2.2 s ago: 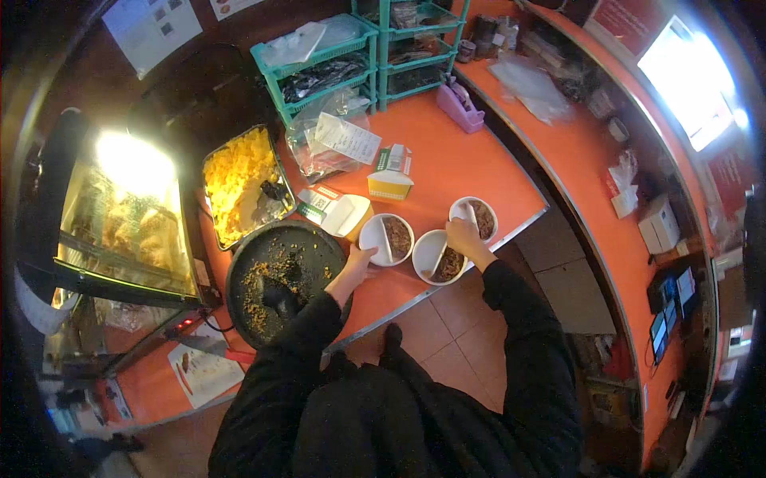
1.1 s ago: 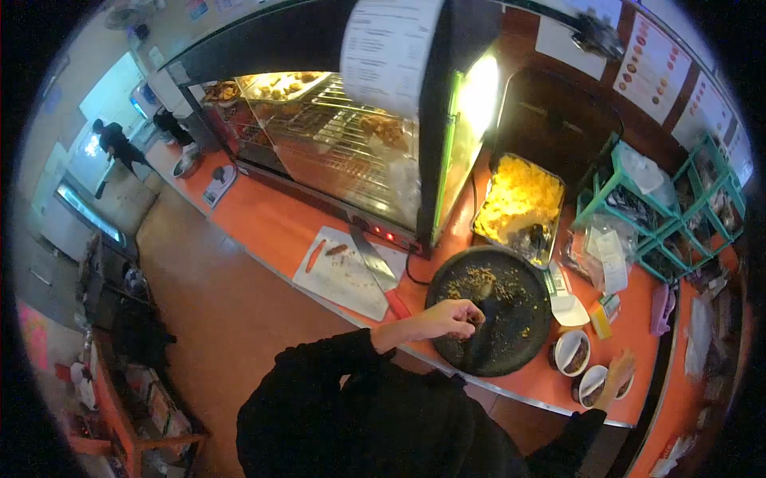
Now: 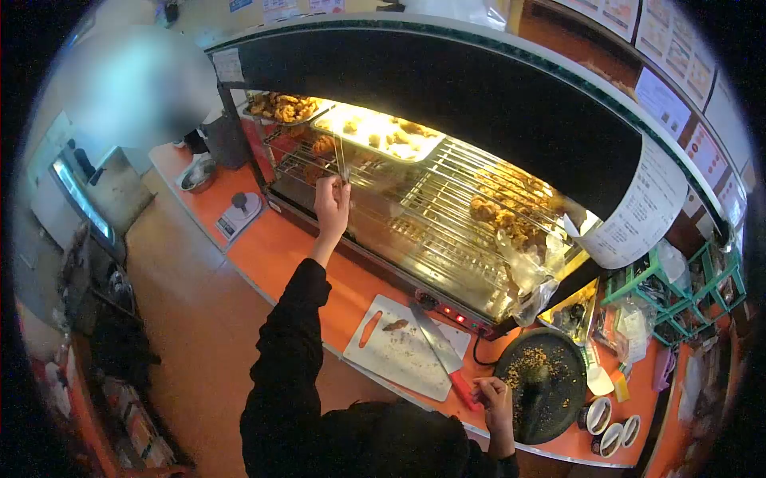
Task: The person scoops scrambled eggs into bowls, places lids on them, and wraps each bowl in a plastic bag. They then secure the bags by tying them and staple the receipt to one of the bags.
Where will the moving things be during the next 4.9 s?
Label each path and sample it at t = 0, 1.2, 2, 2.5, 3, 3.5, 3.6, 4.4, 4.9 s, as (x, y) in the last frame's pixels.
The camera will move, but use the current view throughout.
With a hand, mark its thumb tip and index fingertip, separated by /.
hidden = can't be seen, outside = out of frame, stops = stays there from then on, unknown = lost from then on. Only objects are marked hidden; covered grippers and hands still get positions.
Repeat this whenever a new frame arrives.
long printed order receipt: (634, 209) (634, 209) (634, 209) (634, 209) (653, 240) (608, 366) (613, 364) (630, 361) (640, 367)
sliding glass warmer door: (401, 215) (321, 178) (350, 161) (350, 161) hidden hidden hidden hidden hidden
left hand: (348, 186)/(340, 177) (251, 139)/(246, 139) (460, 247)/(457, 221) (528, 401)/(550, 383) (663, 268)/(676, 226) (609, 382)/(611, 343) (613, 385)/(616, 340) (622, 386)/(632, 334) (639, 389)/(641, 340)
right hand: (483, 382)/(477, 383) (484, 370)/(477, 373) (509, 365)/(508, 356) (599, 392)/(574, 377) (605, 394)/(597, 393) (574, 321)/(580, 321) (577, 321)/(580, 321) (590, 311)/(592, 320) (585, 315)/(589, 316)

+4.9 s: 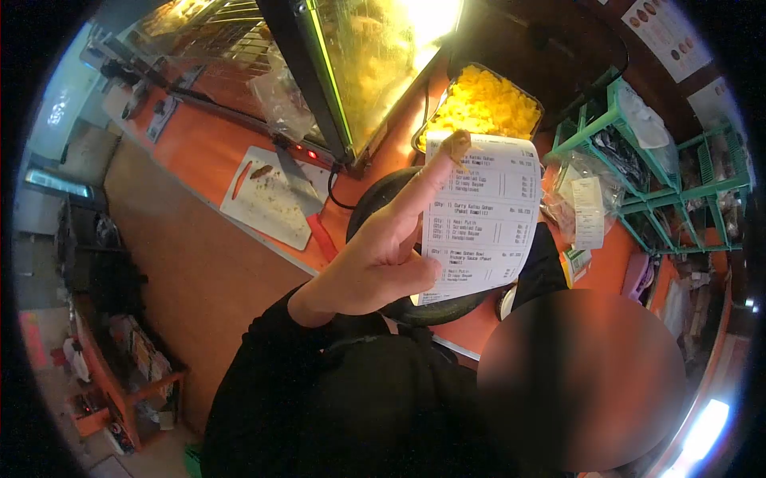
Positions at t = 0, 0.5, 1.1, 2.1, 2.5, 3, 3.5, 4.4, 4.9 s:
long printed order receipt: (481, 217) (460, 202) (438, 188) (447, 133) stops
black egg scoop: hidden hidden (511, 150) (501, 137) (502, 139) (502, 140) (502, 140) hidden hidden
right hand: (499, 159)/(510, 164) (493, 168)/(508, 151) (509, 161)/(521, 141) (503, 155)/(502, 131) (503, 157)/(496, 134) stops

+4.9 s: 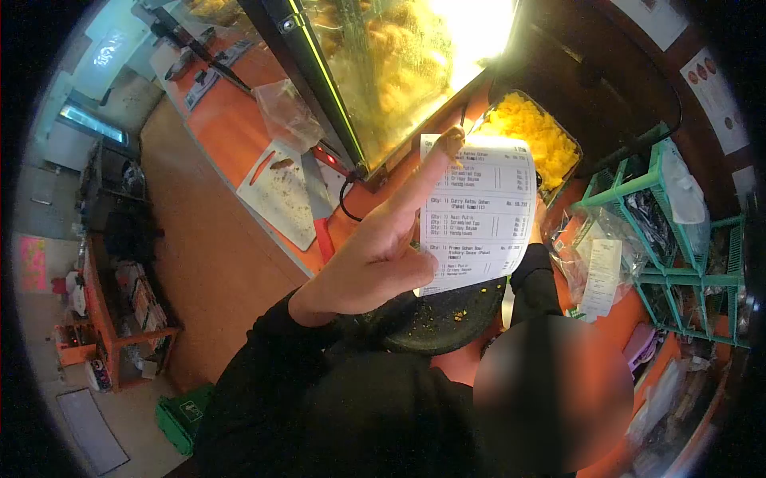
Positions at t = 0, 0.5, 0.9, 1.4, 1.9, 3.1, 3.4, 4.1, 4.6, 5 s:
long printed order receipt: (478, 213) (481, 217) (477, 245) (400, 226) (369, 218) (436, 232) (403, 204) (383, 179) (365, 188) (362, 200)
black egg scoop: hidden hidden hidden (501, 208) (549, 240) (554, 316) (544, 190) (470, 179) (487, 197) (514, 227)
left hand: (432, 267)/(450, 148) (453, 269)/(453, 148) (437, 300)/(451, 170) (366, 272)/(356, 163) (333, 262)/(330, 165) (402, 253)/(418, 168) (374, 235)/(380, 147) (360, 204)/(359, 136) (341, 212)/(342, 149) (338, 222)/(340, 157)
right hand: (530, 195)/(529, 173) (524, 196)/(524, 177) (509, 214)/(506, 199) (508, 218)/(511, 206) (560, 256)/(554, 252) (541, 338)/(565, 318) (540, 211)/(551, 187) (483, 201)/(471, 178) (503, 212)/(491, 194) (520, 236)/(517, 225)

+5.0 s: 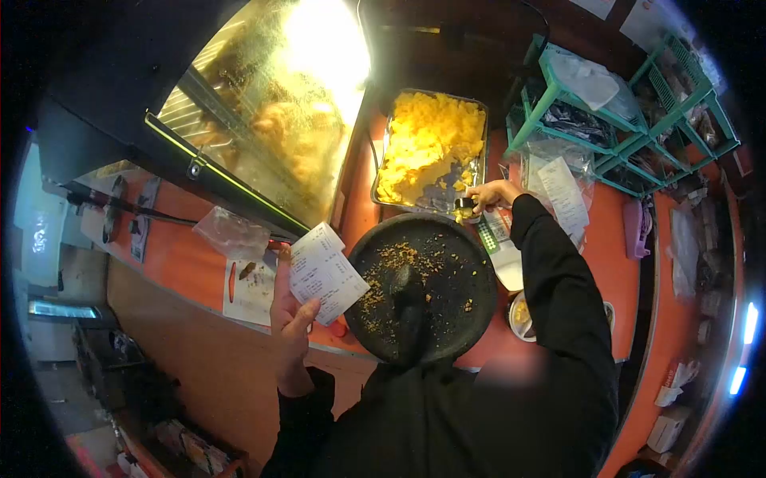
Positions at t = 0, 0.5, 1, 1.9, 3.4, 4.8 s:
long printed order receipt: (324, 274) (327, 276) (332, 274) hidden (406, 277) (530, 337)
black egg scoop: (466, 207) (460, 193) (445, 190) (443, 192) (586, 299) (452, 193)
right hand: (474, 211)/(467, 203) (467, 202)/(472, 195) (460, 217)/(453, 209) (453, 198)/(459, 192) (601, 314)/(591, 330) (518, 232)/(519, 221)

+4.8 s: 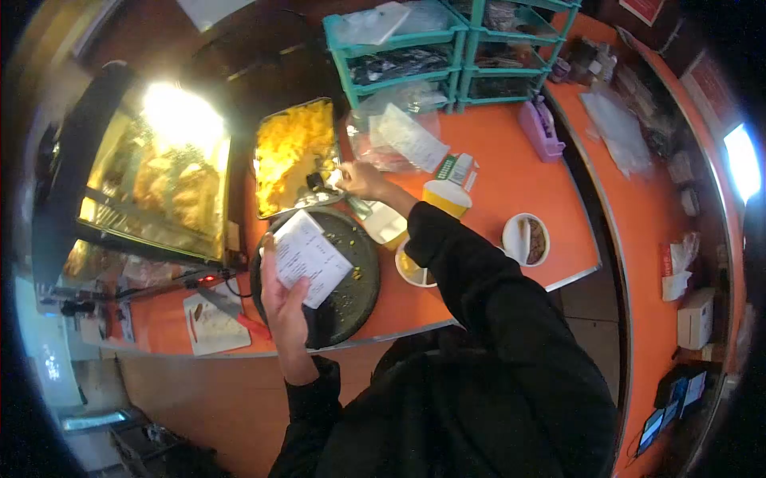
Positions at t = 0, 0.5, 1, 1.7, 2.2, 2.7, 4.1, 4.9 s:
long printed order receipt: (309, 257) (448, 186) (506, 175) (483, 190) (502, 215) (507, 245) (531, 188) (473, 167)
brown sauce packet: hidden hidden hidden hidden hidden (500, 67) (517, 238) (515, 247)
left hand: (307, 280)/(272, 238) (449, 209)/(410, 165) (520, 192)/(470, 164) (499, 209)/(443, 184) (524, 253)/(457, 208) (515, 287)/(456, 234) (528, 206)/(485, 165) (486, 181)/(432, 169)
right hand: (336, 183)/(340, 175) (544, 109)/(547, 107) (505, 23)/(510, 22) outside outside (516, 54)/(503, 59) (520, 256)/(522, 250) (484, 85)/(495, 84)

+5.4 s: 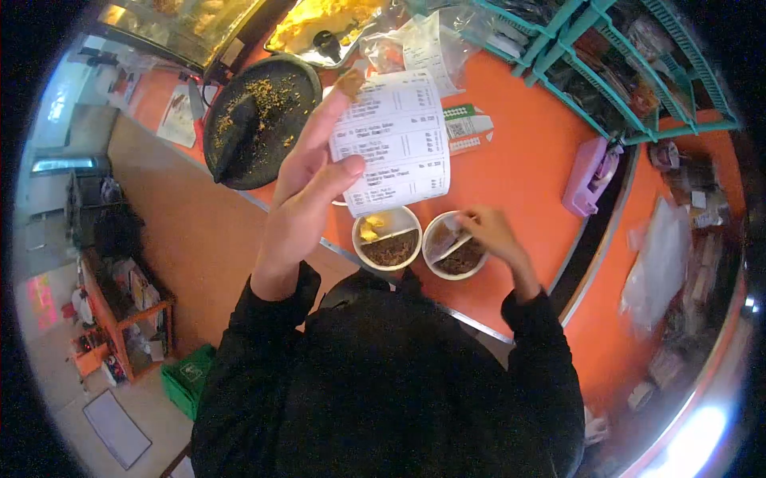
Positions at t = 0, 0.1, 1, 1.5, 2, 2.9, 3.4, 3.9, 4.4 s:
long printed order receipt: (393, 140) (388, 151) (387, 69) (388, 93) (315, 130) (268, 133) (296, 101) (388, 89) (400, 69)
dark garnish packet: (461, 223) (447, 234) stops
dark garnish packet: hidden hidden hidden hidden (485, 147) (403, 218) (389, 222) stops
left hand: (355, 156)/(347, 87) (351, 164)/(345, 89) (307, 85)/(361, 44) (297, 93)/(361, 50) (210, 142)/(300, 67) (178, 155)/(278, 66) (217, 136)/(314, 46) (247, 111)/(346, 45) (273, 64)/(346, 32)
right hand: (461, 219)/(460, 216) (450, 233)/(448, 227) (572, 96)/(577, 93) (588, 96)/(599, 106) (477, 149)/(471, 134) (413, 199)/(412, 187) (632, 54)/(644, 52) (640, 62)/(657, 57) (678, 102)/(681, 96)

